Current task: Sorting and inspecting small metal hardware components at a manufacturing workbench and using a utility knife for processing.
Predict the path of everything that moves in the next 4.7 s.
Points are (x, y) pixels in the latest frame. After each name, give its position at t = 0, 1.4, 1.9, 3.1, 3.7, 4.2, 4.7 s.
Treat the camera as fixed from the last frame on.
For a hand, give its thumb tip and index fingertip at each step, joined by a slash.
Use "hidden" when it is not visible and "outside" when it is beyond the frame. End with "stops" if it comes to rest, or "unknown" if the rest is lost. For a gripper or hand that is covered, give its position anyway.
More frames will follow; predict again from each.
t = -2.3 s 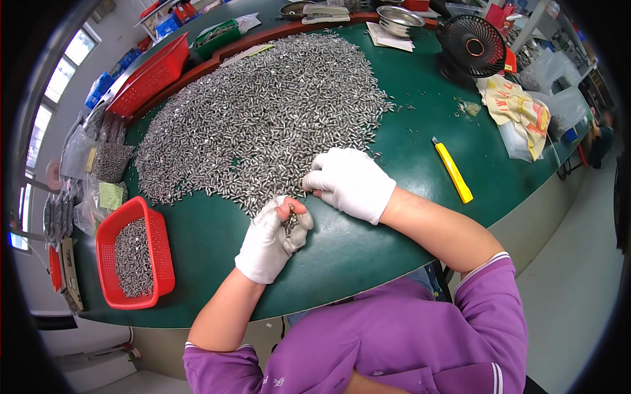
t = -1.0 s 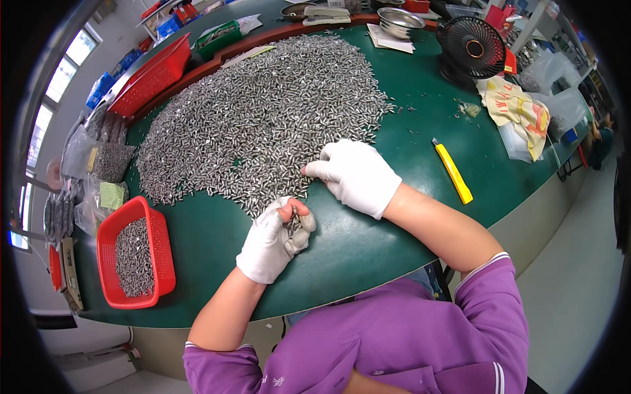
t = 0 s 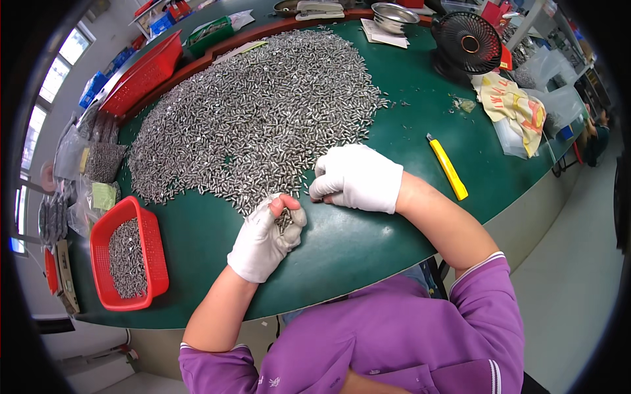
left hand: (274, 198)/(290, 206) (276, 201)/(289, 199) (291, 208)/(297, 210) (291, 210)/(294, 206) (274, 198)/(292, 207) (293, 212)/(297, 203) (280, 202)/(291, 209)
right hand: (326, 199)/(320, 195) (312, 198)/(313, 190) (304, 206)/(302, 194) (304, 208)/(299, 197) (331, 169)/(327, 164) (303, 209)/(301, 197) (318, 169)/(315, 164)

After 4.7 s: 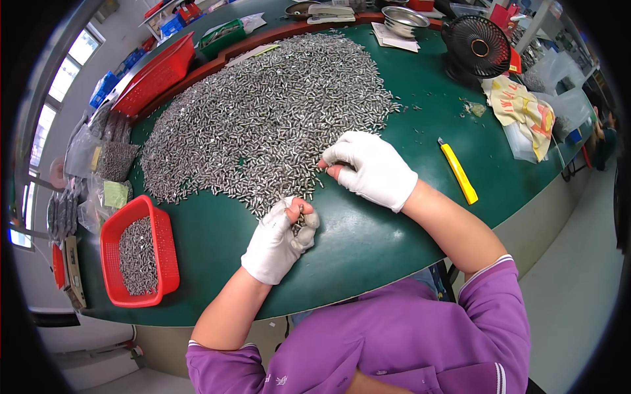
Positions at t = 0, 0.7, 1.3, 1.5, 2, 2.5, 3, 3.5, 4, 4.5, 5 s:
left hand: (293, 204)/(304, 211) (284, 200)/(303, 205) (287, 202)/(303, 206) (297, 206)/(305, 208) (298, 206)/(305, 215) (293, 204)/(309, 211) (305, 214)/(310, 206) (299, 208)/(307, 208) (298, 208)/(307, 209) (295, 209)/(296, 206) (302, 209)/(304, 210)
right hand: (331, 172)/(328, 167) (362, 162)/(359, 162) (333, 180)/(334, 176) (327, 193)/(326, 186) (326, 178)/(323, 171) (336, 170)/(337, 168) (313, 209)/(313, 197) (318, 207)/(309, 198) (324, 197)/(317, 191) (351, 154)/(351, 152) (324, 190)/(324, 180)

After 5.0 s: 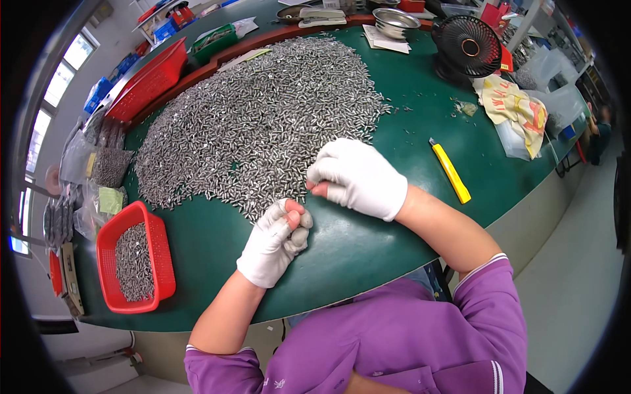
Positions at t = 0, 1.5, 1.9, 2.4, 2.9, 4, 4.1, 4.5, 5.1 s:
handful of small metal pins: (292, 229) (295, 227) (292, 224) (289, 229) (292, 229) (294, 228) (294, 227) (288, 224) (131, 264)
left hand: (295, 212)/(298, 213) (299, 215)/(301, 207) (284, 207)/(299, 210) (285, 206)/(296, 209) (295, 208)/(301, 209) (297, 212)/(298, 211) (299, 211)/(300, 211) (287, 198)/(295, 197) (117, 251)/(128, 238)
right hand: (317, 193)/(317, 182) (308, 213)/(301, 199) (321, 175)/(318, 167) (317, 188)/(318, 181) (308, 210)/(309, 199) (336, 161)/(340, 147) (321, 197)/(315, 177) (320, 197)/(315, 190) (323, 192)/(321, 185)

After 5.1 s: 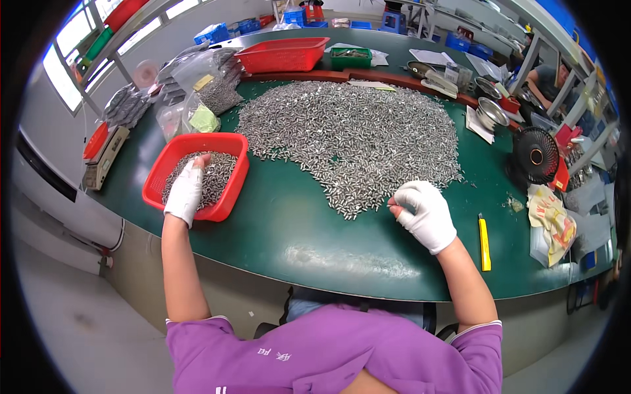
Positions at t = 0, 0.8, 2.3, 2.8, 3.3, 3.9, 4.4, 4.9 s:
yellow utility knife: (484, 243) (484, 243) (391, 260) (390, 259) (390, 260) (400, 258) (398, 253) (382, 261)
single small metal pin: (390, 204) (385, 252) (371, 244) (371, 245) (371, 245) (369, 244) (369, 252) (313, 208)
left hand: (199, 157)/(209, 156) (380, 252)/(379, 251) (362, 246)/(363, 241) (362, 246)/(362, 242) (361, 245)/(361, 242) (361, 244)/(360, 240) (374, 260)/(375, 251) (309, 207)/(311, 205)
right hand: (394, 209)/(395, 204) (389, 258)/(393, 249) (391, 274)/(388, 248) (389, 272)/(388, 247) (390, 273)/(388, 248) (395, 265)/(397, 245) (371, 260)/(377, 242) (375, 241)/(357, 243)

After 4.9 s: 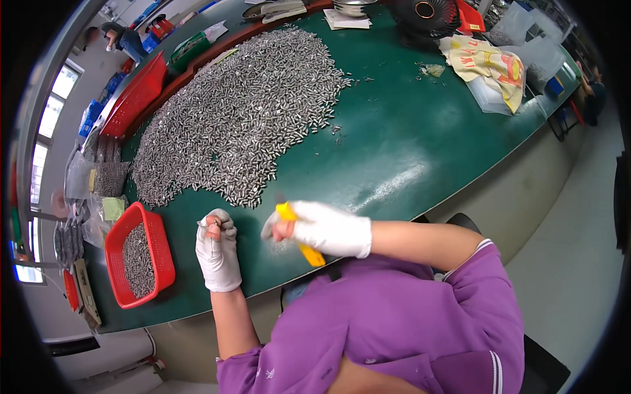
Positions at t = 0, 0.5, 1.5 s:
yellow utility knife: (299, 234) (324, 154) (376, 81)
left hand: (210, 227)/(215, 221) (217, 231)/(221, 225) (223, 228)/(226, 222)
right hand: (277, 221)/(272, 227) (306, 132)/(310, 151) (364, 58)/(363, 75)

